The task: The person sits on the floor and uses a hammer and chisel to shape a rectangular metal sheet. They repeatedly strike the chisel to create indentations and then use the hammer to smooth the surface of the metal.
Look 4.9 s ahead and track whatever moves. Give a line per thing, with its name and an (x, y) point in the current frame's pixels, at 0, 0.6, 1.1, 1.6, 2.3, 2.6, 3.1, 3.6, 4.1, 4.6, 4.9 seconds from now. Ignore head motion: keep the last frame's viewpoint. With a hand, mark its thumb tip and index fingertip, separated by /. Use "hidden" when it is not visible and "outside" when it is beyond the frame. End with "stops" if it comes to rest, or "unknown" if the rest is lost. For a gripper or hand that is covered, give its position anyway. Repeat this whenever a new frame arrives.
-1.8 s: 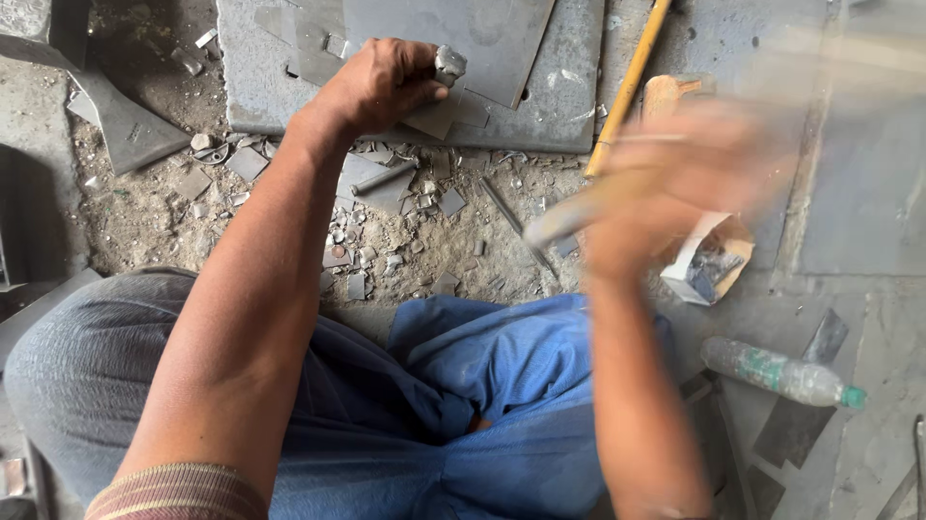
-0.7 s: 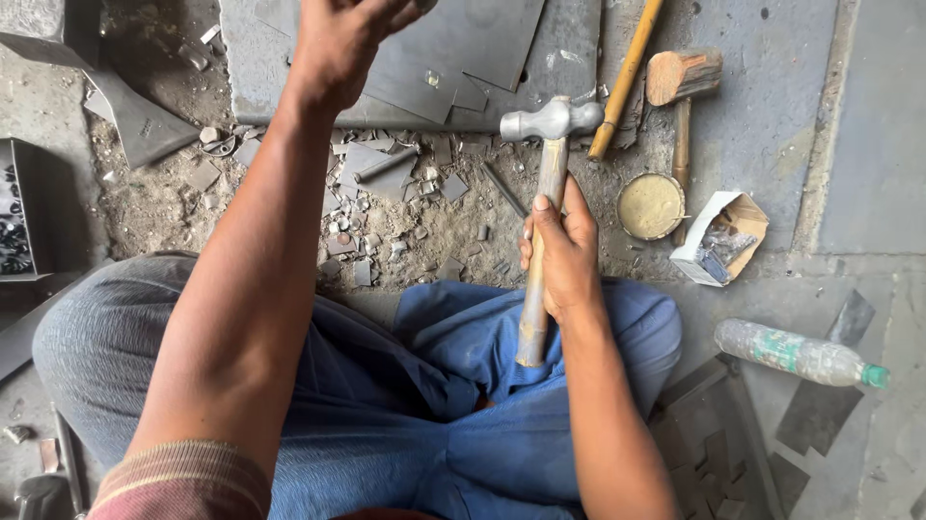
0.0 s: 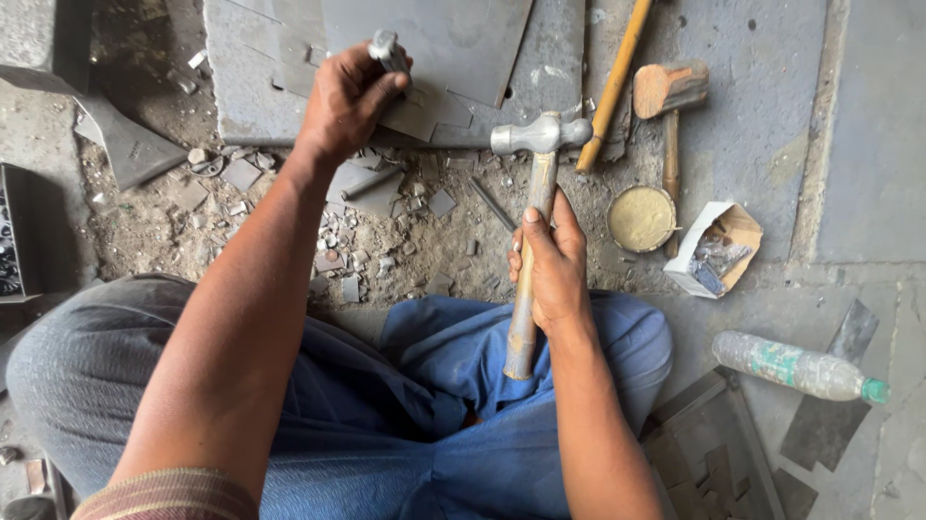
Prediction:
ball-peen hammer with wooden handle: (538, 209) (793, 126) (506, 93) (804, 92) (664, 110) (666, 91) (680, 112) (674, 61) (783, 80) (552, 133) (644, 116)
short steel chisel: (391, 61) (405, 75) (410, 90) (399, 95) (378, 40) (364, 19) (389, 56) (392, 53) (401, 64) (394, 51) (395, 57)
left hand: (405, 79)/(407, 66) (411, 86)/(415, 62) (415, 104)/(412, 69) (407, 107)/(404, 81) (395, 57)/(398, 33) (383, 43)/(385, 17) (396, 74)/(403, 60) (405, 74)/(407, 64) (409, 80)/(409, 52) (403, 69)/(407, 57) (406, 74)/(407, 60)
right hand: (528, 210)/(532, 181) (775, 124)/(832, 80) (502, 134)/(513, 84) (762, 37)/(776, 40) (610, 77)/(618, 73) (613, 64)/(623, 62) (613, 80)/(622, 73) (589, 99)/(616, 73) (667, 65)/(713, 36) (516, 181)/(532, 138) (583, 168)/(627, 100)

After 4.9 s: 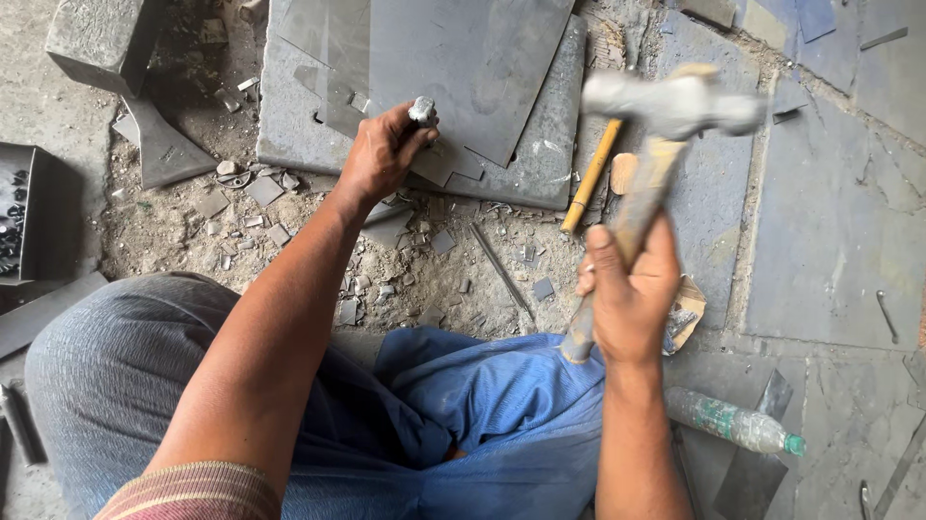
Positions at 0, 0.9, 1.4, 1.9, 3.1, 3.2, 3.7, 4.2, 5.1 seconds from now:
ball-peen hammer with wooden handle: (644, 195) (500, 182) (582, 240) (624, 229) (617, 243) (649, 239) (813, 290) (532, 255) (529, 243)
short steel chisel: (422, 116) (440, 133) (450, 111) (450, 119) (449, 118) (448, 117) (451, 127) (441, 79) (440, 115)
left hand: (430, 131)/(432, 120) (440, 144)/(442, 116) (453, 127)/(448, 126) (450, 132)/(447, 124) (450, 132)/(446, 125) (448, 133)/(446, 129) (449, 145)/(447, 135) (444, 95)/(448, 80) (451, 129)/(442, 125)
right hand: (596, 228)/(629, 181) (497, 219)/(511, 176) (556, 263)/(562, 242) (594, 253)/(606, 231) (584, 271)/(607, 229) (611, 275)/(638, 232) (749, 273)/(836, 248) (517, 266)/(518, 252) (538, 233)/(523, 225)

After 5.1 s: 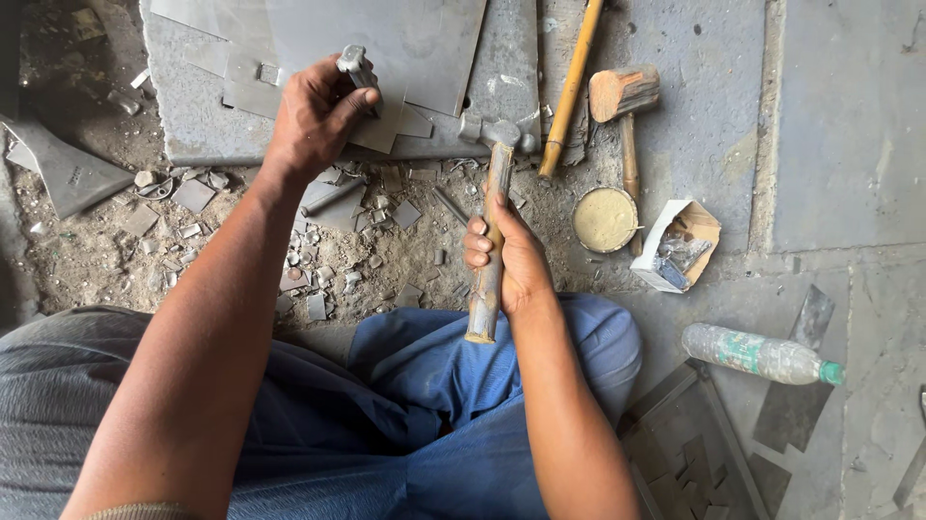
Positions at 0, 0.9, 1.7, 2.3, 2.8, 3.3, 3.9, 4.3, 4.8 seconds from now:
ball-peen hammer with wooden handle: (495, 209) (708, 235) (544, 187) (739, 236) (474, 175) (539, 167) (622, 166) (431, 166) (526, 169)
short steel chisel: (360, 78) (388, 103) (356, 85) (374, 106) (349, 60) (355, 72) (350, 74) (371, 100) (375, 48)
left hand: (376, 93)/(367, 89) (386, 122)/(385, 86) (369, 102)/(364, 101) (382, 114)/(386, 99) (362, 73)/(364, 63) (367, 88)/(364, 83) (363, 89)/(357, 89) (375, 99)/(380, 74) (375, 72)/(369, 65)
right hand: (501, 197)/(486, 189) (553, 201)/(624, 157) (503, 225)/(539, 175) (589, 233)/(690, 205) (447, 220)/(477, 171) (501, 197)/(529, 157) (561, 201)/(621, 166) (434, 200)/(478, 154) (514, 180)/(514, 170)

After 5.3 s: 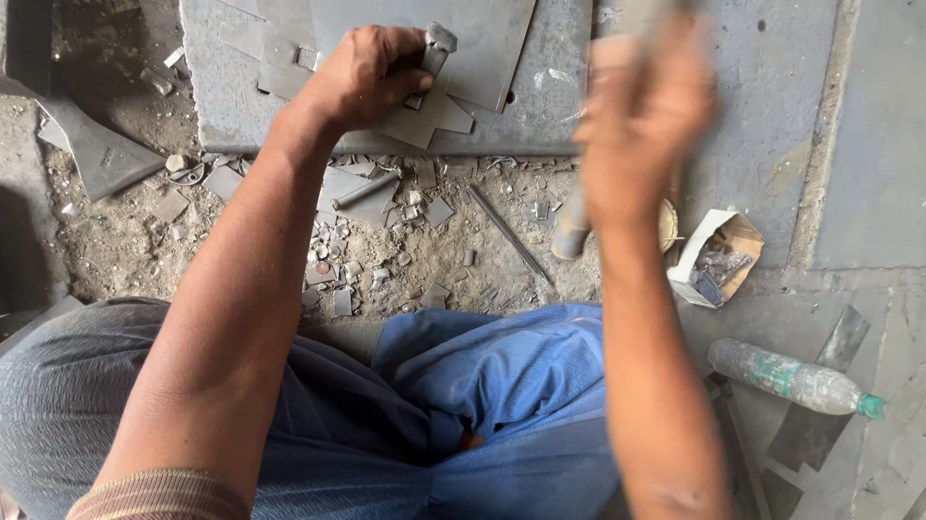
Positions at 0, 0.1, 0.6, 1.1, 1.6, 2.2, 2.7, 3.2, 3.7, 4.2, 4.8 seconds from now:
ball-peen hammer with wooden handle: (615, 94) (522, 76) (549, 129) (551, 204) (578, 130) (527, 154) (630, 160) (543, 174) (536, 177) (538, 184) (527, 187)
short steel chisel: (430, 65) (427, 69) (400, 28) (363, 37) (377, 50) (373, 34) (424, 57) (401, 53) (390, 194) stops
left hand: (424, 81)/(418, 65) (421, 82)/(412, 70) (407, 49)/(409, 37) (388, 46)/(379, 45) (392, 66)/(382, 63) (386, 39)/(374, 29) (431, 75)/(430, 59) (416, 87)/(416, 82) (426, 119)/(410, 86) (420, 99)/(417, 90) (388, 134)/(384, 143)
right hand: (611, 50)/(635, 6) (539, 59)/(546, 23) (533, 142)/(533, 106) (547, 184)/(545, 184) (557, 149)/(563, 116) (507, 152)/(506, 124) (615, 158)/(622, 136) (538, 156)/(534, 137) (546, 142)/(543, 145) (548, 145)/(542, 146) (537, 148)/(534, 149)

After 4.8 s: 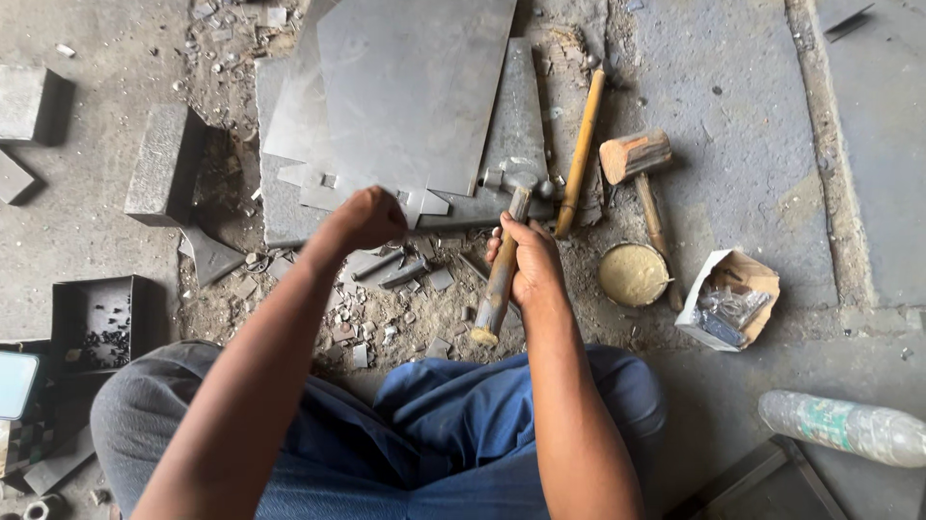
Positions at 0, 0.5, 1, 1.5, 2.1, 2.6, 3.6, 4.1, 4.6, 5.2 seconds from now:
ball-peen hammer with wooden handle: (506, 248) (511, 241) (520, 239) (529, 247) (369, 222) (362, 191) (357, 213) (298, 180) (303, 186) (297, 173)
notched rectangular metal sheet: (398, 90) (388, 74) outside (393, 88) (327, 132) stops
left hand: (398, 223)/(396, 231) (424, 227)/(418, 187) outside (270, 158)/(237, 171) (340, 202)/(257, 206) (334, 199)/(254, 199) (341, 204)/(266, 205) (340, 208)/(265, 208) (342, 206)/(269, 205) (343, 199)/(266, 201)
right hand: (505, 215)/(508, 218) (511, 210)/(513, 216) (518, 207)/(519, 211) (522, 215)/(522, 218) (360, 232)/(379, 189) (351, 221)/(367, 183) (348, 234)/(365, 195) (293, 197)/(305, 157) (298, 205)/(302, 164) (289, 185)/(291, 143)

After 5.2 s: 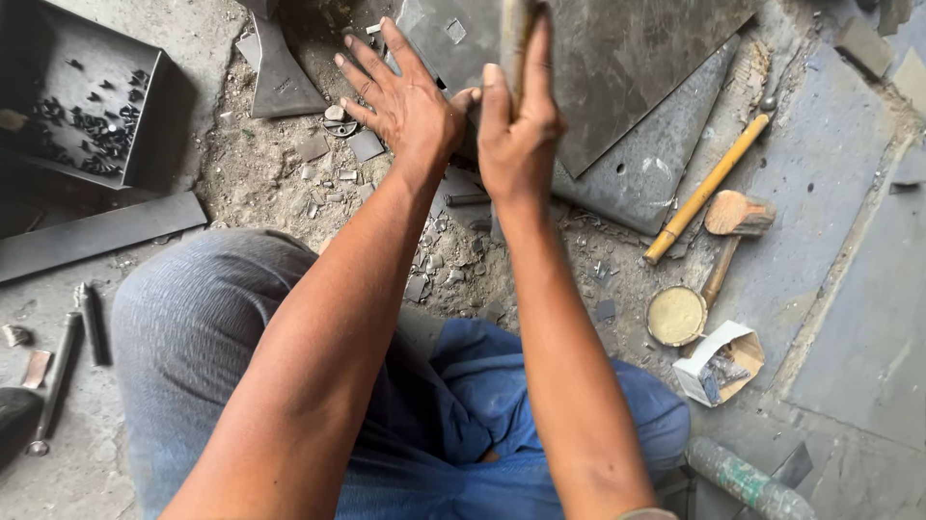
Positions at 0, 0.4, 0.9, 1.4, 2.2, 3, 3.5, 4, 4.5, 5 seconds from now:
ball-peen hammer with wooden handle: (514, 65) (499, 95) (493, 104) (494, 71) (578, 264) (574, 292) (593, 322) (654, 223) (659, 85) (673, 104)
notched rectangular metal sheet: (600, 51) (600, 51) (600, 51) (600, 51) (641, 22) outside outside (432, 19) (400, 31) (400, 31)
left hand: (477, 91)/(375, 21) (470, 99)/(372, 28) (471, 96)/(374, 27) (474, 97)/(373, 29) (487, 69)/(423, 45) outside outside (538, 184)/(564, 68) (539, 193)/(558, 70) (540, 186)/(559, 61)
right hand: (490, 72)/(535, 18) (491, 84)/(538, 29) (489, 97)/(525, 50) (487, 85)/(522, 35) (584, 243)/(576, 240) (588, 261)/(582, 261) (619, 286)/(616, 286) (648, 201)/(678, 176) (651, 64)/(676, 50) (666, 77)/(696, 55)

